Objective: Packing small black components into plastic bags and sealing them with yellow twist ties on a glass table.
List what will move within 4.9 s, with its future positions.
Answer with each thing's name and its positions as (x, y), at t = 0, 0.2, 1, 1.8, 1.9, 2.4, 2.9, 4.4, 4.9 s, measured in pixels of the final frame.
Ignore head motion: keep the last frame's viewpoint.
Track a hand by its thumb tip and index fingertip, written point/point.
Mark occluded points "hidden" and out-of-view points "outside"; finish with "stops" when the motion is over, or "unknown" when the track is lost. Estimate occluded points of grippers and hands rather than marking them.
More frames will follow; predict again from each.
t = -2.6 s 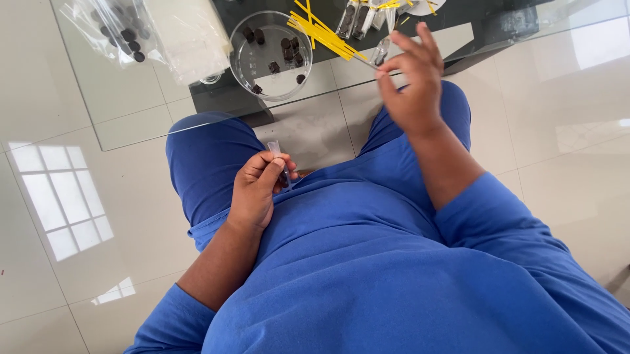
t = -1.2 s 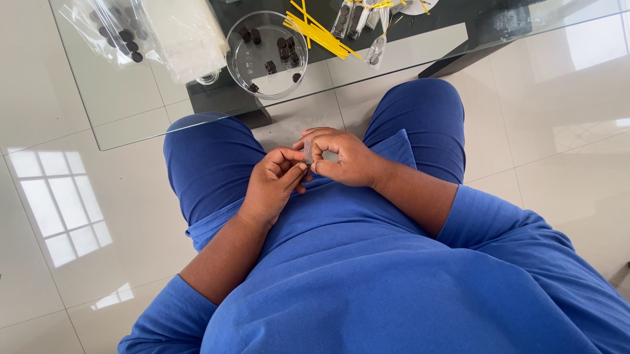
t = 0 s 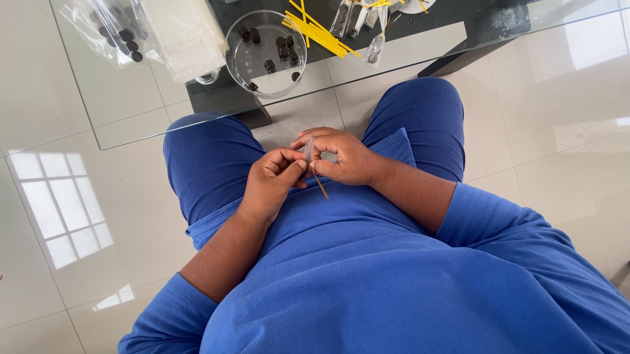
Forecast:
small clear plastic bag of black components: (308, 159) (310, 158) (300, 159) (316, 175) (316, 178) (320, 186) (305, 165) (303, 127) (308, 144)
yellow twist tie: (319, 182) (316, 177) (277, 153) (297, 168) (299, 170) (308, 181) hidden (305, 141) (306, 147)
left hand: (305, 162)/(306, 157) (317, 178)/(309, 159) (296, 155)/(300, 153) (312, 176)/(313, 173) (315, 182)/(315, 177) (318, 192)/(319, 154) (281, 151)/(299, 165) (296, 144)/(297, 149) (304, 152)/(305, 154)
right hand: (309, 162)/(319, 167) (309, 160)/(318, 166) (302, 162)/(312, 169) (310, 167)/(318, 167) (310, 170)/(316, 170) (308, 181)/(291, 177) (309, 153)/(312, 157) (317, 130)/(308, 129) (308, 147)/(312, 147)

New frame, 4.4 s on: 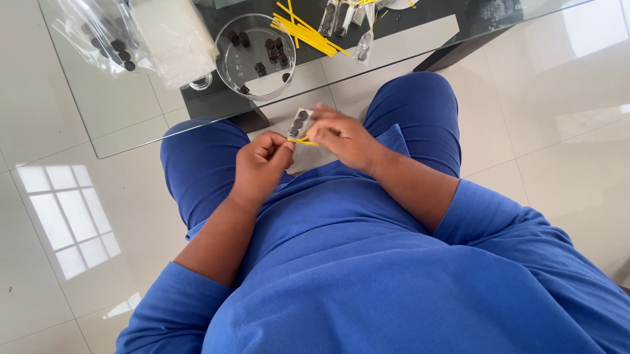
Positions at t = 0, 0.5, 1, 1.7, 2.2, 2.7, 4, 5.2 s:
small clear plastic bag of black components: (298, 128) (304, 144) (311, 123) (309, 120) (316, 148) outside outside outside
yellow twist tie: (300, 142) (301, 147) (304, 141) (313, 135) (315, 159) hidden outside outside
small clear plastic bag of black components: hidden hidden hidden hidden hidden hidden (122, 46) (214, 80)
left hand: (290, 145)/(292, 149) (299, 152)/(300, 155) (298, 143)/(297, 142) (306, 145)/(302, 144) (309, 156)/(306, 150) (294, 162)/(295, 149) (135, 76)/(97, 64) (187, 78)/(186, 71)
right hand: (310, 130)/(301, 130) (302, 147)/(306, 147) (307, 139)/(303, 138) (315, 131)/(316, 135) (314, 151)/(308, 139) outside (400, 108)/(396, 101) (321, 54)/(311, 24)

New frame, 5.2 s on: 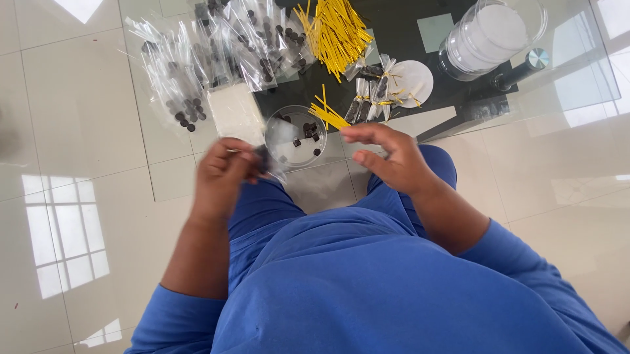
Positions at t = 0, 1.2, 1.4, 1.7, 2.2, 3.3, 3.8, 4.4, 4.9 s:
small clear plastic bag of black components: (268, 157) (319, 175) (319, 173) (318, 179) (320, 182) (323, 180) (325, 173) (326, 174) (321, 201)
left hand: (248, 153)/(248, 149) (312, 173)/(313, 165) (308, 171)/(308, 164) (305, 173)/(305, 167) (316, 184)/(318, 170) (311, 183)/(312, 171) (309, 181)/(310, 169) (322, 188)/(316, 158) (322, 200)/(327, 192)
right hand: (352, 153)/(345, 130) (326, 171)/(324, 168) (329, 170)/(327, 168) (330, 174)/(322, 169) (339, 172)/(326, 173) (336, 175)/(328, 168) (343, 168)/(328, 162) (324, 172)/(326, 168) (319, 189)/(325, 185)

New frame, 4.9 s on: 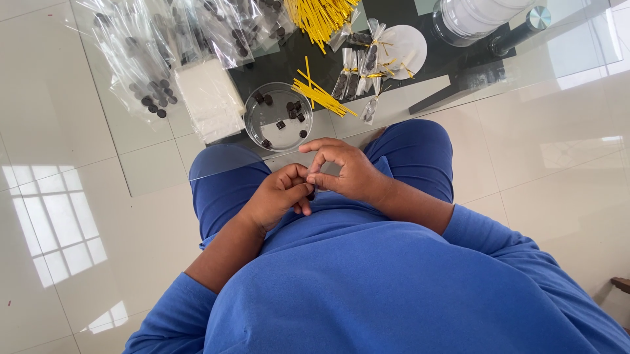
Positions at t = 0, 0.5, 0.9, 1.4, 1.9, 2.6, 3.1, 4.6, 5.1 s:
small clear plastic bag of black components: (310, 189) (293, 178) (290, 181) (290, 177) (286, 177) (277, 172) (293, 183) (303, 164) (302, 163)
yellow twist tie: hidden hidden hidden hidden (321, 76) (336, 84) (340, 73) (294, 165) (287, 164)
left hand: (311, 187)/(316, 178) (291, 175)/(295, 174) (288, 181)/(291, 184) (291, 176)/(294, 182) (287, 175)/(291, 176) (277, 172)/(281, 174) (295, 183)/(298, 185) (300, 171)/(302, 162) (300, 166)/(302, 161)
right hand: (307, 177)/(313, 172) (323, 134)/(326, 134) (329, 103)/(334, 106) (337, 95)/(338, 96) (337, 86)/(333, 85) (344, 83)/(333, 79) (337, 83)/(338, 80) (301, 168)/(307, 165) (306, 168)/(312, 167)

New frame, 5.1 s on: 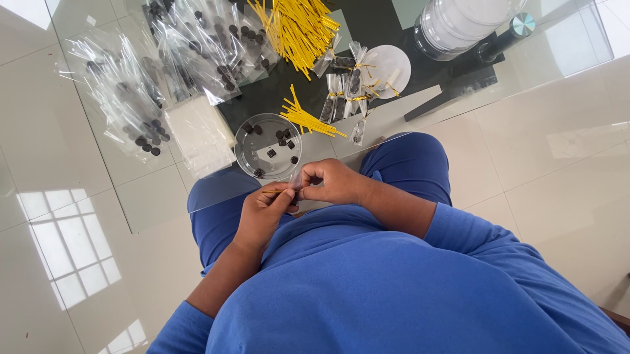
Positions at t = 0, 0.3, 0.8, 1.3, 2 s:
small clear plastic bag of black components: (295, 189) (294, 191) (305, 214) (307, 204) (302, 186)
yellow twist tie: (281, 191) (280, 191) (289, 208) (297, 208) hidden
left hand: (294, 192)/(296, 186) (295, 193)/(293, 188) (307, 219)/(305, 213) (306, 212)/(300, 173) (302, 196)/(299, 178)
right hand: (300, 193)/(306, 192) (300, 192)/(305, 192) (303, 222)/(278, 196) (301, 214)/(292, 202) (298, 187)/(299, 185)

